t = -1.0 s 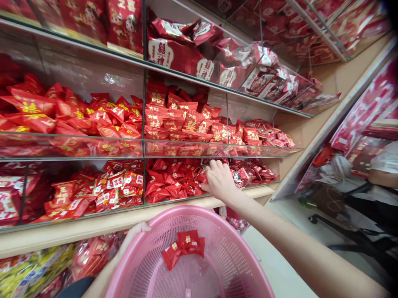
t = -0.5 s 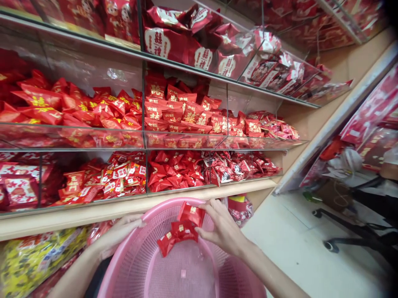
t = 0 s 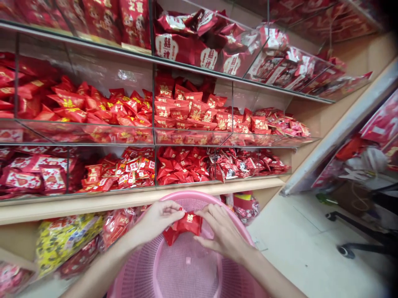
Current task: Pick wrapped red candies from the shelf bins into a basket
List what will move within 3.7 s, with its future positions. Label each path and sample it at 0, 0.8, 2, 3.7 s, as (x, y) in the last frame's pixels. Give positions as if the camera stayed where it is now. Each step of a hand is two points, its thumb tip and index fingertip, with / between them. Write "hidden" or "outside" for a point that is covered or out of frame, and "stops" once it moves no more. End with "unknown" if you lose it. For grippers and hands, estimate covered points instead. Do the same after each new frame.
red wrapped candy with gold emblem: (188, 223) (189, 217) (187, 245) (185, 238)
left hand: (184, 212)/(183, 211) (182, 207)/(180, 212) (170, 240)/(166, 232) (169, 243)/(162, 245)
right hand: (196, 238)/(194, 214) (202, 213)/(202, 216) (187, 262)/(189, 238) (191, 223)/(187, 212)

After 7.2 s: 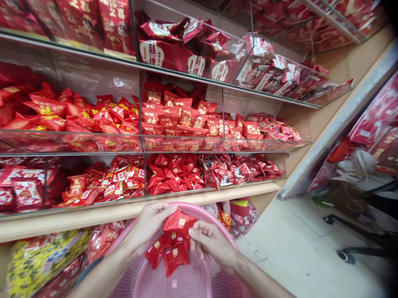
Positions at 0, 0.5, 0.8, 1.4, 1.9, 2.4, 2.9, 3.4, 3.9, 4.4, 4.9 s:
pink plastic basket: (175, 264) (175, 264) (175, 264) (175, 264) (175, 264) (169, 263) (171, 266) (171, 263) (173, 256) stops
red wrapped candy with gold emblem: (180, 224) (183, 228) (180, 234) (178, 232) (190, 237) (186, 235) (188, 235) (189, 237) (194, 245) stops
left hand: (178, 206)/(176, 214) (177, 226)/(174, 226) (172, 232)/(166, 235) (175, 232)/(171, 233) (109, 233)/(112, 230) (121, 248)/(122, 234) (121, 251)/(123, 236) (119, 246)/(123, 236) (117, 225)/(129, 223) (113, 227)/(122, 228) (118, 230)/(122, 229)
right hand: (191, 228)/(193, 237) (193, 229)/(198, 239) (190, 235)/(196, 244) (185, 241)/(179, 220) (195, 246)/(195, 228) (193, 245)/(190, 228) (193, 243)/(196, 230) (193, 240)/(194, 225) (197, 179)/(194, 178) (196, 178)/(193, 176) (194, 185)/(196, 181)

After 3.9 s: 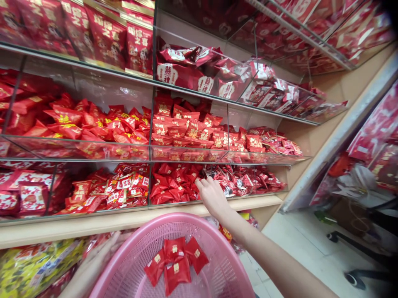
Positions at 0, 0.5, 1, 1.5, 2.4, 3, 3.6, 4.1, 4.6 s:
pink plastic basket: (174, 272) (174, 271) (174, 272) (178, 280) stops
red wrapped candy with gold emblem: hidden hidden hidden (186, 213) (182, 235) (182, 235) (182, 264) (186, 243) (188, 238)
left hand: (119, 234)/(130, 233) (114, 237)/(122, 238) (121, 241)/(123, 239) (141, 220)/(141, 215) (178, 223)/(173, 230) (177, 230)/(171, 235) (188, 244)/(188, 247) (182, 230)/(178, 233) (178, 230)/(177, 236)
right hand: (201, 189)/(198, 188) (199, 189)/(197, 186) (197, 195)/(199, 191) (187, 215)/(183, 219) (187, 234)/(180, 232) (194, 236)/(194, 247) (191, 244)/(190, 253) (197, 246)/(200, 255) (203, 248)/(204, 256)

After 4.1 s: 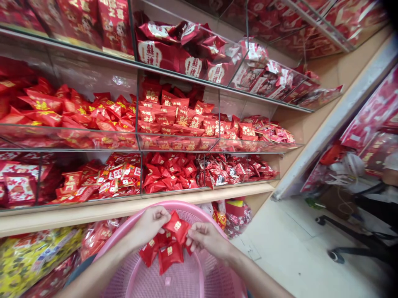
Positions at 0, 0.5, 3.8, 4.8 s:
red wrapped candy with gold emblem: hidden hidden (186, 211) (176, 229)
right hand: (187, 230)/(191, 238) (194, 232)/(195, 239) (188, 219)/(184, 207) (190, 219)/(190, 229)

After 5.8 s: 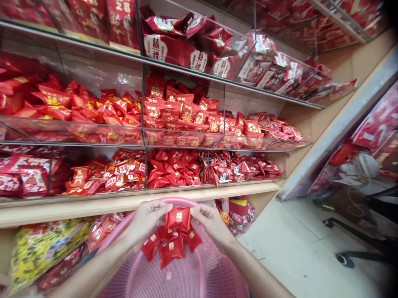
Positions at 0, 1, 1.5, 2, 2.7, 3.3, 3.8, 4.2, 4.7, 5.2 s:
red wrapped candy with gold emblem: hidden hidden hidden hidden (178, 210) (179, 221) (182, 221) (177, 214) (180, 219) (181, 210)
left hand: (174, 204)/(170, 213) (111, 215)/(115, 214) (91, 226)/(97, 228) unknown
right hand: (192, 209)/(190, 215) (178, 227)/(180, 213) (183, 179)/(174, 171) (178, 182)/(175, 173) (183, 219)/(176, 201) (193, 210)/(191, 215) (198, 210)/(195, 214) (187, 220)/(184, 223) (191, 223)/(191, 230) (189, 216)/(184, 215)

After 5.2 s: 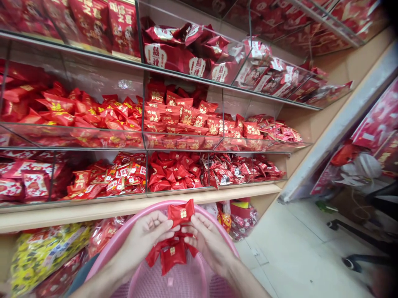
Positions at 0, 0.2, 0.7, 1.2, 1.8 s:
red wrapped candy with gold emblem: (182, 214) (184, 212) (174, 274) (177, 251) (175, 251)
left hand: (174, 222)/(169, 230) (178, 224)/(174, 230) (175, 252)/(169, 254) (177, 240)/(166, 246) (167, 241)/(166, 249)
right hand: (190, 219)/(185, 218) (190, 216)/(185, 215) (173, 273)/(177, 270) (183, 264)/(178, 236) (183, 252)/(178, 239)

